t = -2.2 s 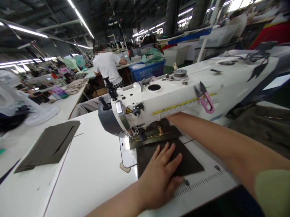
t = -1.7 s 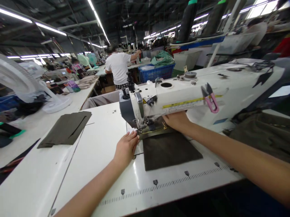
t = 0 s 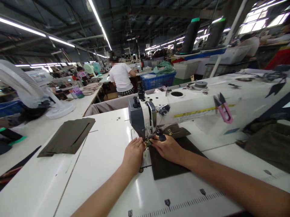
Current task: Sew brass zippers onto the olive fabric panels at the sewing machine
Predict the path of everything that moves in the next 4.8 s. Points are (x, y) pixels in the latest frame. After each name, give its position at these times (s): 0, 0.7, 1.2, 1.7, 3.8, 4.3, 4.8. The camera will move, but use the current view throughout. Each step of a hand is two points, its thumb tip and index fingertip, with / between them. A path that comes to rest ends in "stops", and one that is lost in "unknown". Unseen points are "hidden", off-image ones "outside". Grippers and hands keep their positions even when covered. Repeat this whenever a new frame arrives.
left hand: (144, 146)/(147, 146) (144, 146)/(147, 146) (144, 147)/(147, 147) (142, 150)/(140, 140) (120, 187)/(127, 176) unknown
right hand: (153, 144)/(151, 144) (152, 144)/(149, 143) (152, 145)/(149, 144) (151, 149)/(153, 136) unknown

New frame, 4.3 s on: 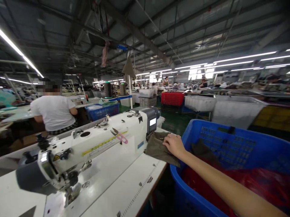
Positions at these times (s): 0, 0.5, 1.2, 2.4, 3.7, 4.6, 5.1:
olive fabric panel with brass zipper: (162, 149) outside outside outside outside outside outside
right hand: (165, 140)/(166, 143) outside outside (111, 187)/(119, 191) (110, 187)/(112, 168) outside outside

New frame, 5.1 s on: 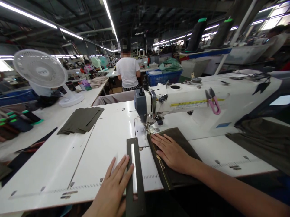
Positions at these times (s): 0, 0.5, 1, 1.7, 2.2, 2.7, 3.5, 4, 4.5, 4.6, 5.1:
olive fabric panel with brass zipper: (174, 157) (174, 157) (177, 161) (175, 159) (175, 160) (175, 163) (170, 147) (169, 147) (170, 146) (171, 147) (165, 146)
slotted olive facing strip: (135, 172) (135, 166) (159, 165) (156, 162) (153, 162) (158, 164) (155, 153) (155, 150) (154, 150) (154, 151) (147, 149)
left hand: (125, 189)/(137, 166) (128, 152)/(135, 149) (148, 151)/(154, 148) (149, 150)/(154, 144) (148, 151)/(153, 145) (149, 150)/(155, 146) (148, 137)/(152, 136) (149, 138)/(152, 135) (149, 138)/(153, 135) (150, 139)/(153, 134) (143, 142)/(151, 135)
right hand: (157, 150)/(150, 140) (160, 151)/(153, 142) (161, 155)/(153, 144) (156, 151)/(151, 138) (158, 150)/(153, 137) (162, 154)/(153, 142) (159, 141)/(150, 133) (159, 142)/(150, 133) (154, 140)/(148, 130) (154, 139)/(149, 128) (156, 138)/(153, 126)

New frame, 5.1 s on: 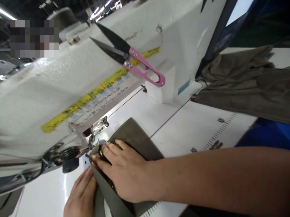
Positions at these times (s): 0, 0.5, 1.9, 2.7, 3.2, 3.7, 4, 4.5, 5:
olive fabric panel with brass zipper: (129, 169) (134, 169) (131, 175) (133, 173) (126, 167) (122, 179) (123, 175) (122, 170) (119, 158)
slotted olive facing strip: (108, 192) (113, 193) (116, 194) (119, 192) (111, 183) (99, 191) (100, 186) (100, 183) (98, 170)
left hand: (95, 189)/(101, 169) (95, 185)/(105, 166) (95, 182)/(103, 166) (101, 176)/(105, 165) (95, 173)/(102, 167) (99, 195)/(105, 182) (97, 196)/(104, 182) (99, 194)/(106, 179) (97, 178)/(102, 170)
right hand: (105, 178)/(95, 156) (111, 185)/(101, 162) (118, 179)/(101, 167) (116, 177)/(101, 167) (110, 179)/(95, 169) outside outside outside (105, 211)/(106, 205)

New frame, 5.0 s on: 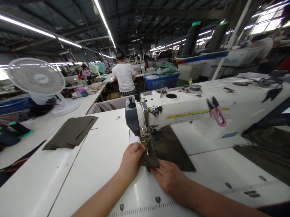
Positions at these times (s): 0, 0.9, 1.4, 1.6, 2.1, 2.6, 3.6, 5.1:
olive fabric panel with brass zipper: (166, 149) (164, 145) (164, 145) (163, 146) (164, 143) (164, 144) (165, 145) (161, 138)
slotted olive facing strip: (148, 149) (146, 147) (148, 147) (149, 148) (150, 145) (151, 145) (148, 147) (145, 141)
left hand: (143, 153)/(147, 151) (138, 156)/(147, 149) (148, 167)/(151, 165) (148, 165)/(150, 168) (149, 164)/(148, 169) (149, 165)/(148, 170) (144, 166)/(150, 161) (141, 154)/(146, 151)
right hand: (153, 172)/(148, 172) (149, 151)/(146, 148) (146, 141)/(146, 147) (147, 140)/(147, 146) (152, 140)/(151, 144) (152, 139)/(153, 141) (155, 169)/(146, 165) (152, 153)/(146, 147)

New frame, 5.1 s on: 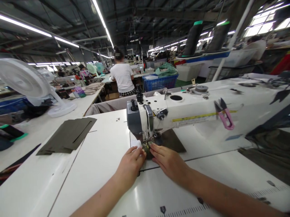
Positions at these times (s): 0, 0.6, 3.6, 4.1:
olive fabric panel with brass zipper: (164, 142) (163, 140) (173, 165) (175, 163)
slotted olive facing strip: (147, 145) (148, 145) (169, 148) (168, 145)
left hand: (143, 159)/(149, 155) (145, 152)/(148, 150) (193, 208)/(200, 175) (193, 197)/(200, 169)
right hand: (154, 158)/(148, 151) (153, 150)/(149, 148) unknown

